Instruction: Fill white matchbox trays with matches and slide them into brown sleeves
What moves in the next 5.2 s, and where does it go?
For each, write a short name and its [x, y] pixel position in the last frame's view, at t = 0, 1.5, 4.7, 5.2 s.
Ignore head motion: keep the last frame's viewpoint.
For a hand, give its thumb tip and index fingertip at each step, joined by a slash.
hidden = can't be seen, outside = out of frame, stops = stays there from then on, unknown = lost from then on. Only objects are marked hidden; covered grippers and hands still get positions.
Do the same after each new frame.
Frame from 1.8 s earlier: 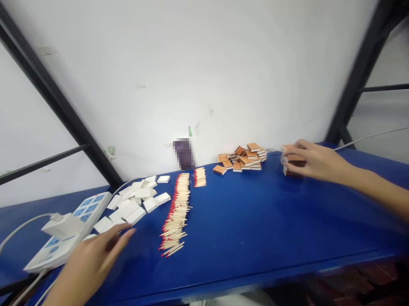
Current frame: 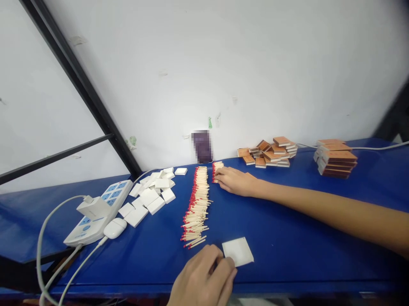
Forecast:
small bunch of red-tipped matches: [218, 176] [228, 201] stops
small cluster of red-tipped matches: [218, 172] [228, 198] stops
right hand: [219, 183]/[216, 183] [231, 205]/[220, 198] [233, 210]/[235, 213] [234, 213]/[237, 215]

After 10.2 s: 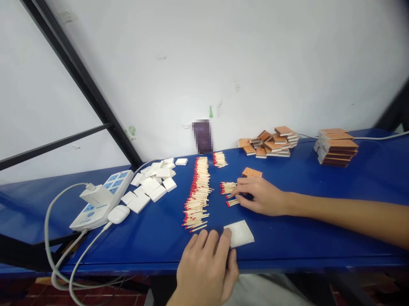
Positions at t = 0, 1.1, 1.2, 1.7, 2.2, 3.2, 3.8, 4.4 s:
right hand: [237, 196]/[235, 201] [237, 197]/[230, 197] [236, 197]/[229, 197] [236, 196]/[232, 199] [237, 195]/[235, 200] [237, 195]/[232, 198] [237, 195]/[232, 196] [237, 196]/[228, 196]

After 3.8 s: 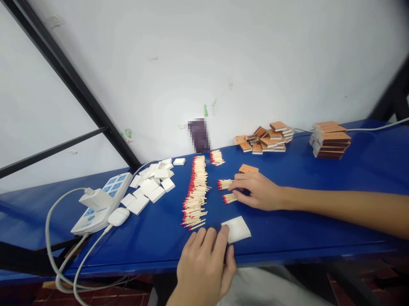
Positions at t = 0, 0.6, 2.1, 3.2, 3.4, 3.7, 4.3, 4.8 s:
right hand: [234, 192]/[229, 194] [234, 193]/[225, 193] [234, 194]/[228, 194] [239, 204]/[232, 208] [238, 204]/[231, 208] [237, 202]/[231, 207] [235, 201]/[229, 205] [234, 200]/[227, 202]

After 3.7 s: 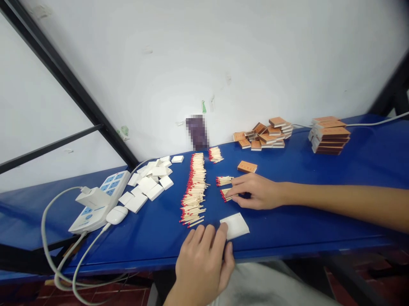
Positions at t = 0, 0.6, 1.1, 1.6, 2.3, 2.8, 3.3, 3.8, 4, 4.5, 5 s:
small bunch of red-tipped matches: [227, 195] [227, 195] [228, 195] [227, 195] [231, 196] [231, 197] [232, 198] [230, 198] [230, 198] [234, 198] [235, 199]
left hand: [226, 244]/[228, 227] [226, 244]/[228, 226] [226, 244]/[228, 225] [227, 244]/[228, 226] [226, 241]/[223, 215] [227, 244]/[224, 218] stops
right hand: [236, 199]/[229, 203] [234, 198]/[227, 202] [233, 197]/[225, 199] [233, 196]/[229, 200] [237, 199]/[233, 202] [231, 197]/[238, 200] [238, 196]/[249, 200] [248, 208]/[254, 213] [242, 202]/[250, 206] [240, 202]/[241, 199] [240, 200]/[239, 199]

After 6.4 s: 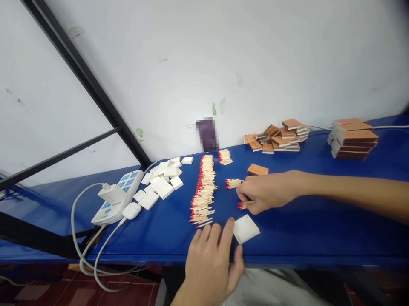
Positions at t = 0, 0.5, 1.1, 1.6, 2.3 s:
small bunch of red-tipped matches: [244, 205] [245, 204] [245, 203] [245, 203] [242, 227]
right hand: [254, 211]/[256, 206] [255, 210]/[257, 205] [256, 211]/[257, 205] [255, 208]/[258, 205] [248, 234]/[255, 235]

